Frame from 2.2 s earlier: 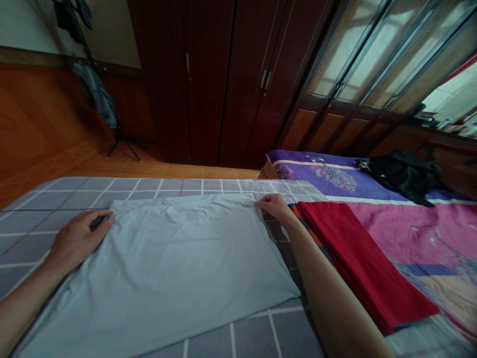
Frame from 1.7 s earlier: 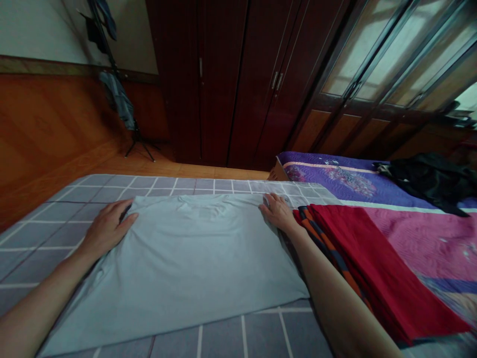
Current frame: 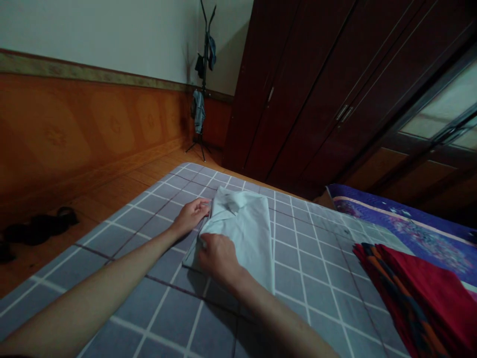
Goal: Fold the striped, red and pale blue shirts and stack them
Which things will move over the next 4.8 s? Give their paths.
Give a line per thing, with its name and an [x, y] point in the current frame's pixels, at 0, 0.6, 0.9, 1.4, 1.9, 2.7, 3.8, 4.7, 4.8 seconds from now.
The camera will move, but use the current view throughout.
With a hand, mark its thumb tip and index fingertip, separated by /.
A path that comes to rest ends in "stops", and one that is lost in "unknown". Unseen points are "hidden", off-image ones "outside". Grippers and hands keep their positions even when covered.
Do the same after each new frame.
pale blue shirt: [242, 234] [245, 238] [249, 239] [248, 235] [246, 233] [248, 232] [254, 234] stops
left hand: [210, 207]/[211, 204] [217, 213]/[218, 201] [222, 201]/[227, 198] [222, 188]/[219, 190] [225, 192]/[223, 193] [223, 195]/[221, 194] [245, 208]/[247, 198] [260, 217]/[260, 200] [242, 213]/[241, 198]
right hand: [209, 248]/[204, 243] [204, 301]/[205, 269] [191, 325]/[194, 277] [181, 298]/[179, 281] [176, 293]/[176, 283] [178, 290]/[177, 282] [178, 294]/[179, 286] [192, 319]/[196, 277] [195, 319]/[198, 276]

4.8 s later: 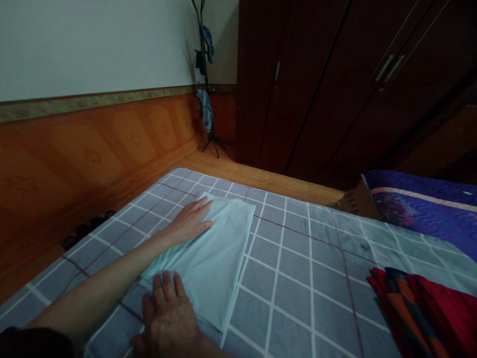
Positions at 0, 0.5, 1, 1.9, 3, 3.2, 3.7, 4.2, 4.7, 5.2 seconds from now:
pale blue shirt: [210, 257] [210, 257] [197, 252] [200, 256] [249, 313] [248, 340] stops
left hand: [211, 224]/[214, 205] [157, 262]/[157, 257] [147, 269]/[142, 276] [146, 291]/[154, 302] outside outside/[312, 327] [257, 241]/[260, 223] [261, 270]/[269, 243] [215, 246]/[217, 235] [199, 268]/[197, 252]
right hand: [129, 344]/[147, 296] [199, 316]/[193, 294] [229, 331]/[221, 332] [248, 314]/[241, 323] outside outside/[229, 351] outside/[228, 349] outside/[227, 352] outside/[247, 347] outside

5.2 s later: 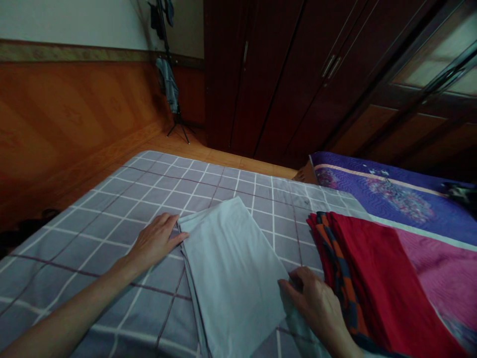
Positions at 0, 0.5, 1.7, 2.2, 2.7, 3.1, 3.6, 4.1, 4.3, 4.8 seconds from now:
pale blue shirt: [231, 273] [232, 275] [305, 319] hidden [468, 318] [446, 320] [447, 299] stops
left hand: [187, 234]/[182, 223] [195, 241]/[193, 223] [222, 307]/[231, 287] outside/[458, 230] [428, 327]/[418, 312] [394, 328]/[382, 326] [382, 290]/[379, 272] [370, 290]/[368, 263] stops
right hand: [287, 279]/[291, 283] [284, 285]/[285, 266] [347, 281]/[328, 272] unknown

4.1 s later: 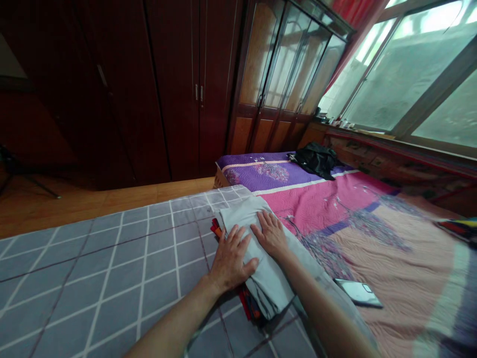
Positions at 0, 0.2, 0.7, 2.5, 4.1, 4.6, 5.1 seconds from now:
pale blue shirt: [259, 254] [259, 254] [259, 254] hidden [228, 211] hidden outside
red shirt: [244, 298] [244, 298] [244, 298] hidden outside hidden outside
right hand: [253, 226]/[258, 213] [246, 225]/[251, 211] [249, 209]/[255, 200] [258, 251]/[263, 236] [223, 288]/[212, 229] unknown

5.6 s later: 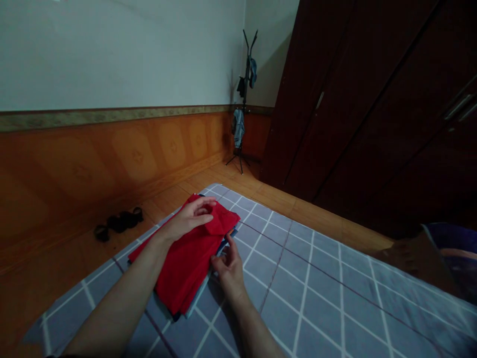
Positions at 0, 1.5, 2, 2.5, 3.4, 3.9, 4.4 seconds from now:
red shirt: [186, 257] hidden hidden [175, 270] hidden hidden [196, 252]
navy shirt with light trim: [177, 315] [177, 315] [177, 315] [192, 283] hidden hidden outside
right hand: [212, 255]/[225, 234] [225, 258]/[227, 241] unknown

